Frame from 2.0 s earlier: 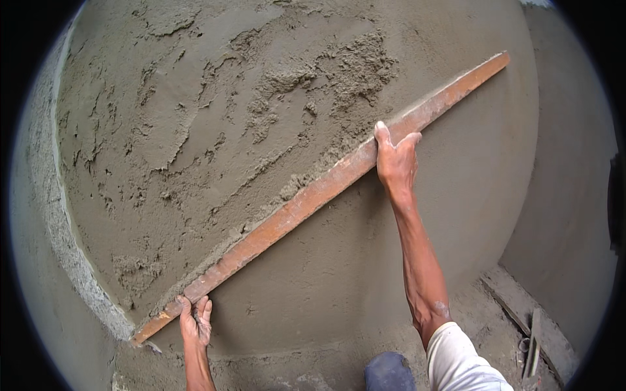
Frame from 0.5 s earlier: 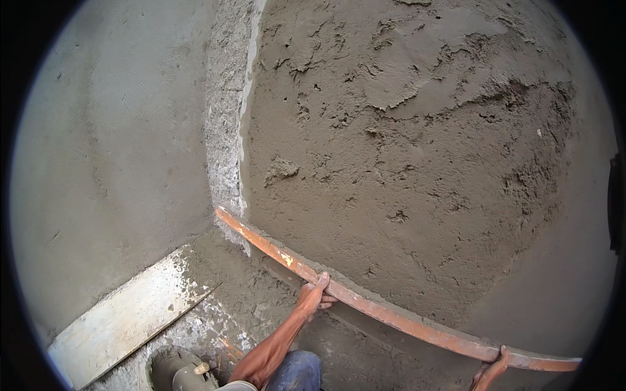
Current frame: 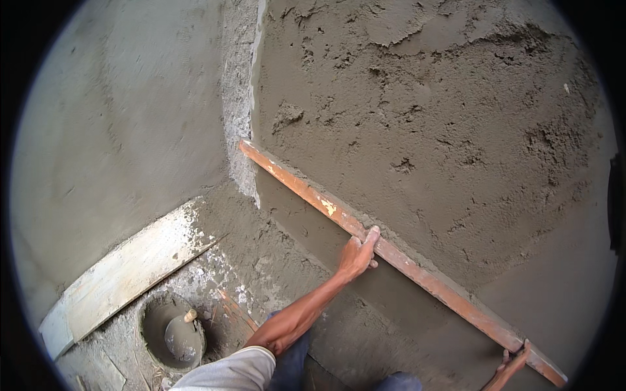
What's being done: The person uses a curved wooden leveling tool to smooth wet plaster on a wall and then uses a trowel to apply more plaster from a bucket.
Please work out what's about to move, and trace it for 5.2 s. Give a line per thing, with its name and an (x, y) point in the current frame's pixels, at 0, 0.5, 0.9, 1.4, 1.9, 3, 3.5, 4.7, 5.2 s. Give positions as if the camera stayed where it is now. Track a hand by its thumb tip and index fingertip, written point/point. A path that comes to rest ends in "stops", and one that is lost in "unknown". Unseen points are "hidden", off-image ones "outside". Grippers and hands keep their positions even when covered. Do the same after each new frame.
long wooden leveling board: (416, 271) (396, 243) (371, 114) (412, 245) (371, 87) (372, 75) (425, 13) (496, 26) (517, 101)
left hand: (377, 229)/(374, 250) (366, 187)/(365, 215) (322, 45)/(318, 74) (441, 165)/(409, 187) (332, 22)/(323, 45) outside/(328, 10) outside outside outside/(332, 12)
right hand: (531, 343)/(527, 341) (537, 341)/(523, 349) (550, 284)/(529, 291) (546, 359)/(536, 361) (572, 273)/(557, 274) (581, 280)/(568, 283) (598, 207)/(578, 220) unknown

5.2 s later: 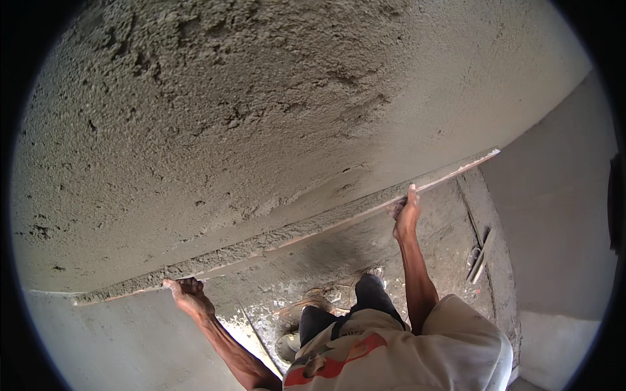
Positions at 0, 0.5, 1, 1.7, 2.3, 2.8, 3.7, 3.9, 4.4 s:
long wooden leveling board: (293, 234) (335, 196) (294, 213) hidden (200, 112) (177, 32) hidden hidden hidden
left hand: (166, 279)/(182, 282) (163, 271)/(188, 276) (170, 266)/(191, 269) (34, 244)/(63, 237) (171, 245)/(199, 234) (286, 300)/(279, 302) (163, 217)/(208, 203) (124, 199)/(177, 171) (107, 187)/(146, 146)
right hand: (416, 185)/(407, 190) (520, 119)/(510, 135) (482, 132)/(470, 143) unknown

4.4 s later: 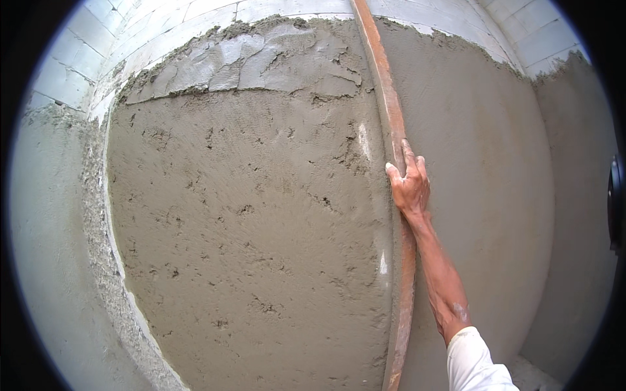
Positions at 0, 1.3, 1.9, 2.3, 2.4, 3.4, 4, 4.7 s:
long wooden leveling board: (402, 205) (398, 177) (389, 231) (393, 234) (392, 233) (362, 202) (307, 158) (355, 214)
left hand: (307, 380)/(330, 374) (339, 361)/(358, 351) (356, 359)/(372, 350) (368, 357)/(383, 347) (374, 356)/(388, 347) (394, 362)/(405, 353) (352, 327)/(368, 317) (389, 369)/(402, 361)
right hand: (393, 168)/(409, 143) (382, 152)/(389, 124) (383, 278)/(396, 252) (391, 295)/(402, 269) (391, 297)/(402, 272) (372, 265)/(378, 243) (302, 178)/(311, 159) (367, 287)/(368, 263)

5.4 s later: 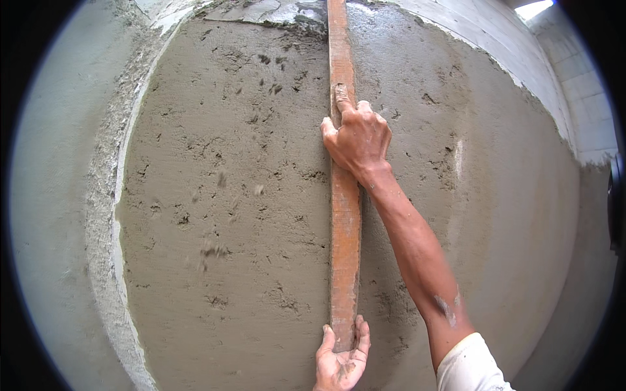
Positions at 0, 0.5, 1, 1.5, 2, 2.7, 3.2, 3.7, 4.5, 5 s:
long wooden leveling board: (343, 112) (343, 158) (366, 214) (305, 127) (273, 104) (296, 182) (213, 102) (239, 167) (158, 125) (223, 200)
left hand: (325, 327)/(348, 320) (328, 364)/(342, 360) outside (301, 346)/(317, 343) (273, 325)/(300, 323) (302, 383)/(316, 382) (228, 316)/(248, 315) (253, 375)/(267, 374) (183, 317)/(202, 316) (230, 384)/(250, 385)
right hand: (331, 120)/(345, 98) (333, 198)/(347, 167) (358, 308)/(372, 281) (288, 156)/(301, 122) (260, 126)/(275, 105) (281, 251)/(288, 218) (207, 125)/(216, 93) (218, 229)/(223, 194) (152, 158)/(155, 127) (192, 257)/(188, 221)

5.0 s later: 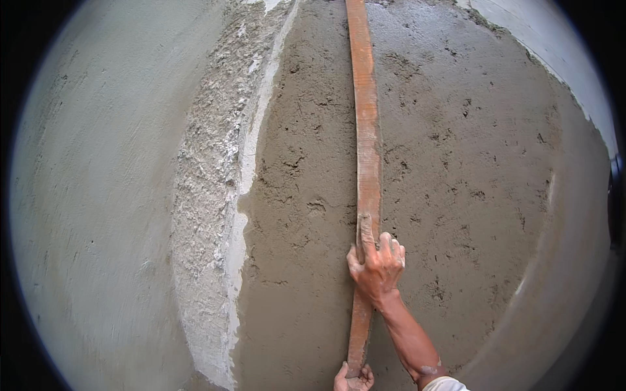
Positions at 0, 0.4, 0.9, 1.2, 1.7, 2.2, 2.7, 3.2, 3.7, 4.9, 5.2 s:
long wooden leveling board: (369, 191) (481, 339) (532, 376) (533, 378) hidden hidden hidden hidden hidden hidden hidden
left hand: (343, 364)/(362, 364) outside outside outside unknown
right hand: (359, 251)/(369, 219) (485, 345)/(501, 330) (524, 387)/(543, 376) outside unknown

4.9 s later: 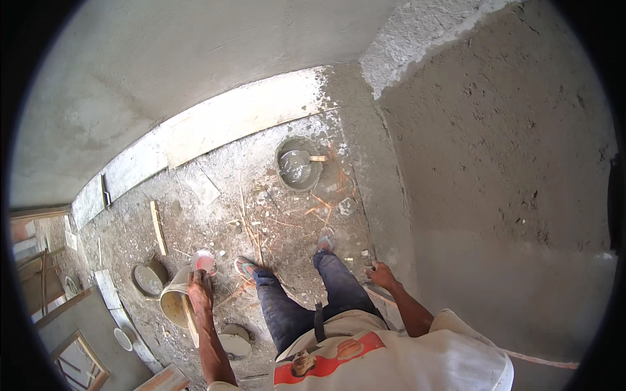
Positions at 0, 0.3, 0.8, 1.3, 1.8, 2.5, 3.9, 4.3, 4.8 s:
pointed steel trowel with wooden handle: (308, 158) (308, 158) (308, 158) (308, 158) (308, 158) (308, 158) (386, 205) (391, 258) (385, 226)
dark mortar bucket: (298, 164) (298, 164) (298, 164) (298, 164) (298, 164) (298, 164) (299, 151) (301, 152) (306, 153)
small red plastic cup: (203, 264) (274, 205) (269, 201) (181, 283) (178, 314) hidden hidden hidden hidden
left hand: (206, 275)/(204, 272) (270, 205)/(265, 204) (271, 191)/(271, 190) (189, 284)/(187, 286) (185, 312)/(187, 313) (284, 283)/(274, 295) (280, 154)/(274, 159) (285, 152)/(277, 156) (291, 154)/(284, 154)
right hand: (366, 271)/(368, 264) (395, 282)/(398, 275) (374, 307)/(374, 304) (361, 273)/(362, 266) (362, 273)/(364, 267) (376, 276)/(377, 274) (372, 214)/(374, 215) (377, 260)/(377, 261) (377, 227)/(378, 230)

